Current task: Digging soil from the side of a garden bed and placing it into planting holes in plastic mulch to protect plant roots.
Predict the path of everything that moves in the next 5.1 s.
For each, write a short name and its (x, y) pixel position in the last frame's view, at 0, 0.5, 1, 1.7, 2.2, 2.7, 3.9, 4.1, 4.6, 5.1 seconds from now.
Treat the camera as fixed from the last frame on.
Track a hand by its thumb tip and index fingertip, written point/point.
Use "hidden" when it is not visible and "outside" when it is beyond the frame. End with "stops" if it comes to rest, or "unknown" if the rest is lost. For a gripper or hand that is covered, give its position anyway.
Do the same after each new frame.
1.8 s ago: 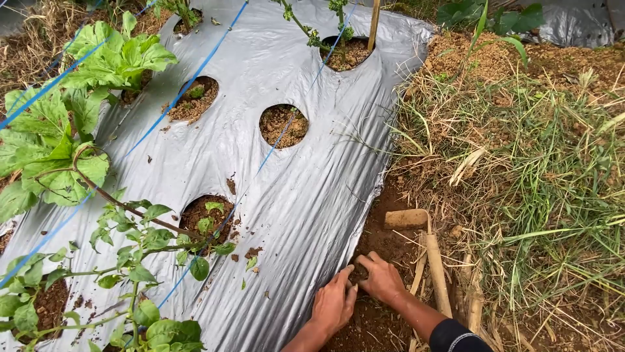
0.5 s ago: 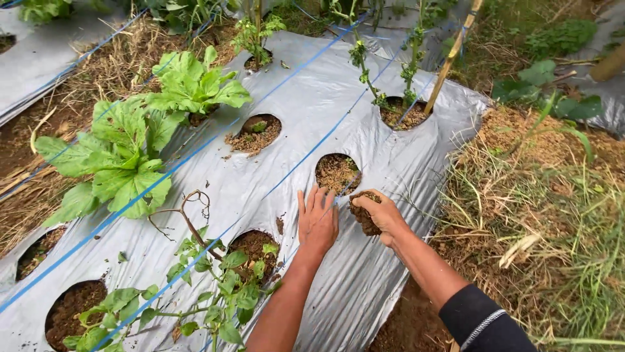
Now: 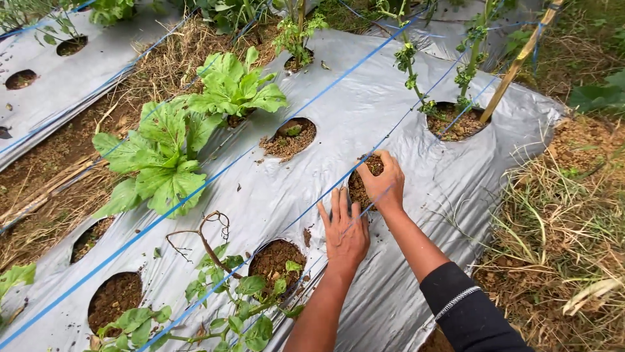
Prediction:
handful of dark soil: (370, 172) (364, 184) (363, 181) (370, 185) stops
left hand: (365, 215)/(357, 205) (363, 214)/(357, 206) (365, 215)/(359, 195) (369, 219)/(368, 203) (372, 220)/(368, 211) (373, 219)/(370, 215) outside outside outside outside
right hand: (357, 162)/(370, 156) (363, 193)/(361, 171) (363, 195)/(365, 173) (383, 188)/(385, 183) (388, 197)/(384, 190) (387, 201)/(386, 188) outside outside outside outside

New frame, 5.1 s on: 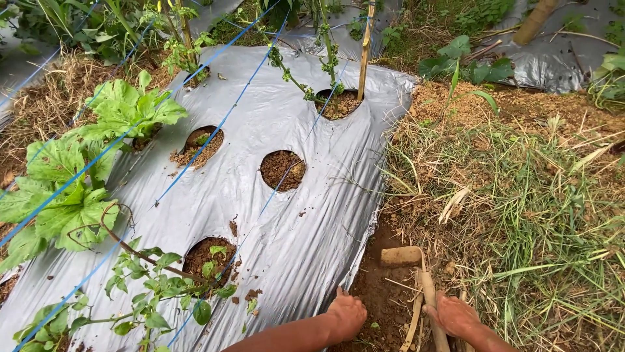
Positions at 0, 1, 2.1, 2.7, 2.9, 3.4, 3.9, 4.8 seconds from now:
small hand hoe with wooden handle: (427, 281) (427, 280) (417, 271) (404, 305) (415, 277) (415, 290) (417, 266) (417, 269)
left hand: (356, 324)/(364, 308) (353, 328)/(363, 310) (357, 314)/(358, 292) (360, 312)/(356, 295) stops
right hand: (424, 307)/(437, 310) (422, 308)/(437, 315) (415, 294)/(422, 299) (408, 332)/(410, 335) (413, 306)/(415, 313) (416, 317)/(417, 325) (413, 289)/(419, 297) (413, 293)/(419, 302)

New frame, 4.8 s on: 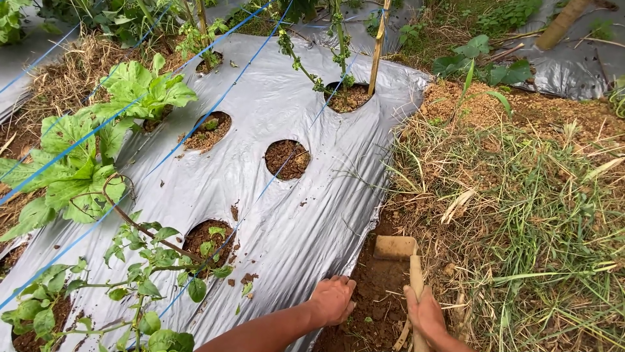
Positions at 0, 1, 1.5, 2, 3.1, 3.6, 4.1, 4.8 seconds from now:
small hand hoe with wooden handle: (415, 266) (415, 265) (404, 292) (416, 266) (420, 245) (422, 244) (422, 251) (420, 249)
left hand: (354, 302)/(352, 283) (353, 302)/(353, 282) (351, 302)/(352, 283) (352, 304)/(353, 283) (351, 304)/(352, 284) (349, 304)/(352, 284) (347, 306)/(353, 287) (337, 300)/(354, 285)
right hand: (408, 289)/(415, 299) (408, 289)/(415, 297) (414, 313)/(409, 323) (409, 287)/(415, 297) (418, 268)/(426, 272) (426, 263)/(421, 275) (426, 271)/(423, 280) (417, 273)/(423, 277)

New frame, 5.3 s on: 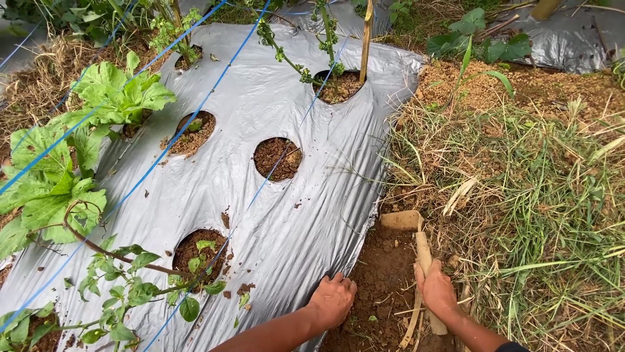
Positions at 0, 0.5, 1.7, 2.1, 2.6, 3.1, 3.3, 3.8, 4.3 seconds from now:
small hand hoe with wooden handle: (423, 243) (416, 270) (420, 247) (417, 262) (417, 251) (413, 271) (417, 257) (418, 268) (421, 256)
right hand: (419, 268)/(424, 275) (416, 295)/(418, 304) (427, 267)/(422, 277) (416, 286)/(421, 293) (412, 274)/(419, 283) (412, 298)/(420, 300) (414, 282)/(422, 289) (424, 296)/(423, 305) (416, 278)/(422, 286)

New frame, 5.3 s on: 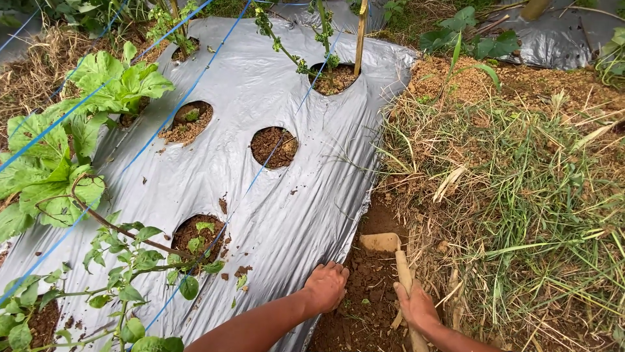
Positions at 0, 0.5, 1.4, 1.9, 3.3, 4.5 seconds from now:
small hand hoe with wooden handle: (402, 262) (401, 243) (408, 242) (413, 246) (410, 256) (403, 263)
right hand: (400, 286)/(407, 291) (398, 263)/(401, 264) (404, 264)/(409, 273) (415, 270)/(421, 274) (408, 281)/(411, 290) (421, 283)/(408, 307)

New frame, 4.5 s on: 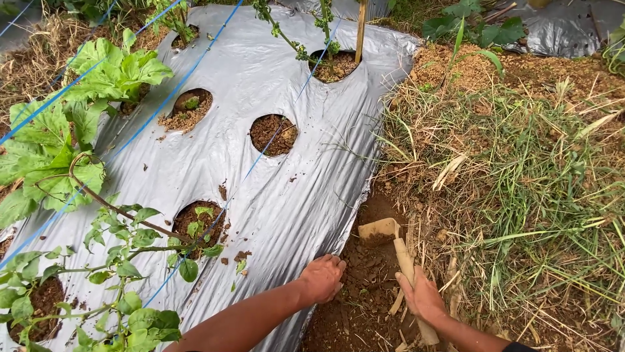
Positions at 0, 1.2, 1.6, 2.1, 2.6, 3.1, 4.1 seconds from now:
small hand hoe with wooden handle: (401, 250) (413, 240) stops
left hand: (339, 283)/(345, 264) (358, 301)/(349, 278) (352, 291)/(339, 276) (348, 298)/(338, 277) (352, 304)/(337, 277) (351, 304)/(341, 280) (348, 295)/(345, 282)
right hand: (419, 269)/(405, 292) (372, 285)/(357, 241) (343, 286)/(348, 241) (339, 293)/(342, 256) (343, 288)/(342, 265) (346, 289)/(343, 266) (349, 290)/(345, 268)

